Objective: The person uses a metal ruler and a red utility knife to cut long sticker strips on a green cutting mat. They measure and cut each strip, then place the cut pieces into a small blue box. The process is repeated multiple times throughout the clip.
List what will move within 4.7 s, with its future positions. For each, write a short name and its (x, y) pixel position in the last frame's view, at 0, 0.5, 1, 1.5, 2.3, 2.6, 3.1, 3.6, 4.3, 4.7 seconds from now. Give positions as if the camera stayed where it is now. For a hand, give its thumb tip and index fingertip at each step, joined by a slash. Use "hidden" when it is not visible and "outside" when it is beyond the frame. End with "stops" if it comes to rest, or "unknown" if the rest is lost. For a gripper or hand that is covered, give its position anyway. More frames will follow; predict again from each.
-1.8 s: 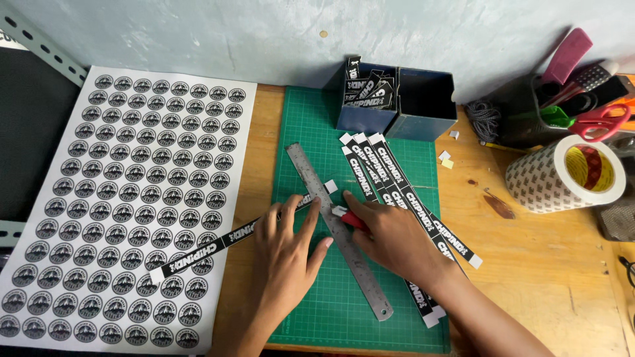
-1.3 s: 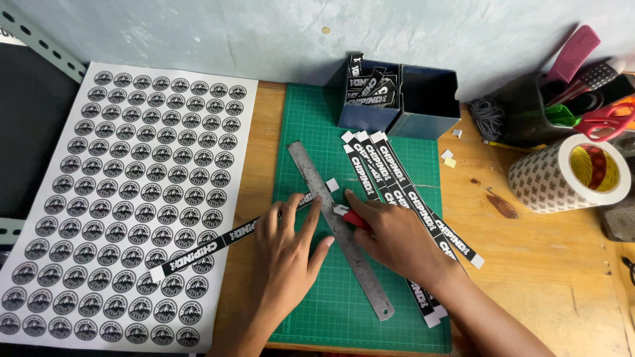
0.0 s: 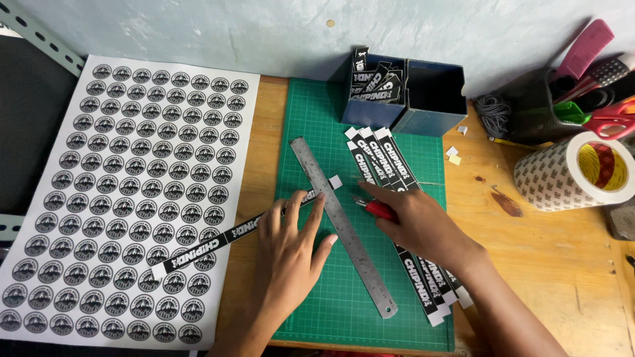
red utility knife: (382, 210) (382, 215) (382, 215) (381, 215) (382, 229) (382, 225) (404, 206) (389, 216) (375, 178) (360, 213)
right hand: (381, 217)/(358, 182) (383, 221)/(357, 189) (380, 221)/(356, 192) (381, 220)/(356, 192) (386, 233)/(350, 215) (385, 232)/(354, 198) (402, 209)/(382, 188) (394, 226)/(371, 213) (372, 183)/(372, 170) (342, 226)/(351, 196)

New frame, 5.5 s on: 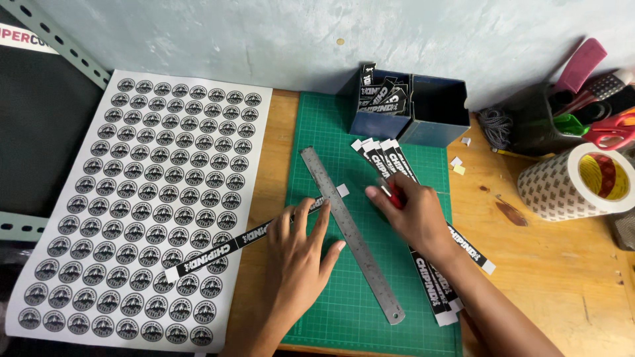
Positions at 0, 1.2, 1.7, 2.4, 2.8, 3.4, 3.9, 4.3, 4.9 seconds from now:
red utility knife: (395, 200) (407, 209) (388, 209) (399, 225) (397, 195) (393, 206) (390, 210) (384, 197) (389, 206)
right hand: (370, 191)/(401, 204) (411, 214)/(382, 190) (366, 209)/(364, 207) (382, 179)/(368, 196) (374, 190)/(369, 185) (376, 208)/(360, 181) (377, 213)/(357, 184) (377, 208)/(385, 204) (391, 213)/(378, 196)

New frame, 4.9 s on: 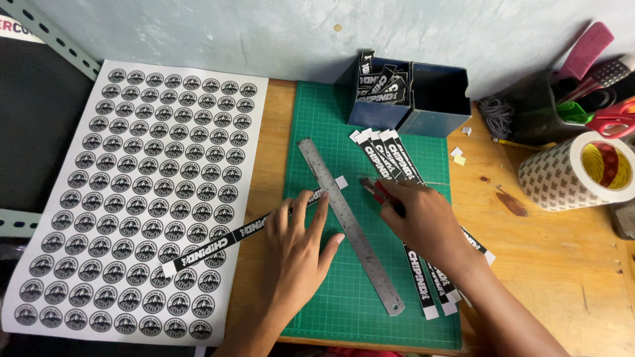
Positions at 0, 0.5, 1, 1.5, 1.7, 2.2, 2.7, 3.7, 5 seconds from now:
right hand: (391, 205)/(377, 188) (388, 205)/(375, 186) (393, 206)/(378, 203) (384, 204)/(376, 203) (383, 204)/(376, 204) (385, 203)/(372, 199) (387, 202)/(373, 196) (383, 204)/(376, 206) (383, 205)/(372, 198)

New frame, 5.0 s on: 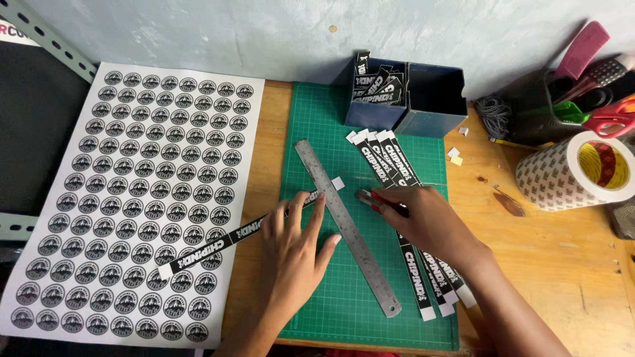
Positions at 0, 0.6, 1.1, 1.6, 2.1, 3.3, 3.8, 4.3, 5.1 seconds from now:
red utility knife: (391, 203) (401, 195) (396, 200) (396, 201) (396, 201) (382, 179) (384, 182) (393, 189) (393, 189)
long black sticker strip: (251, 228) (251, 228) (251, 228) (251, 228) (251, 228) (251, 228) (251, 228) (251, 228) (250, 211)
right hand: (380, 206)/(369, 199) (393, 198)/(380, 187) (390, 204)/(377, 197) (390, 203)/(386, 207) (390, 203)/(379, 199) (379, 188)/(379, 159) (379, 189)/(386, 152) (341, 225)/(345, 207) (344, 230)/(340, 210)

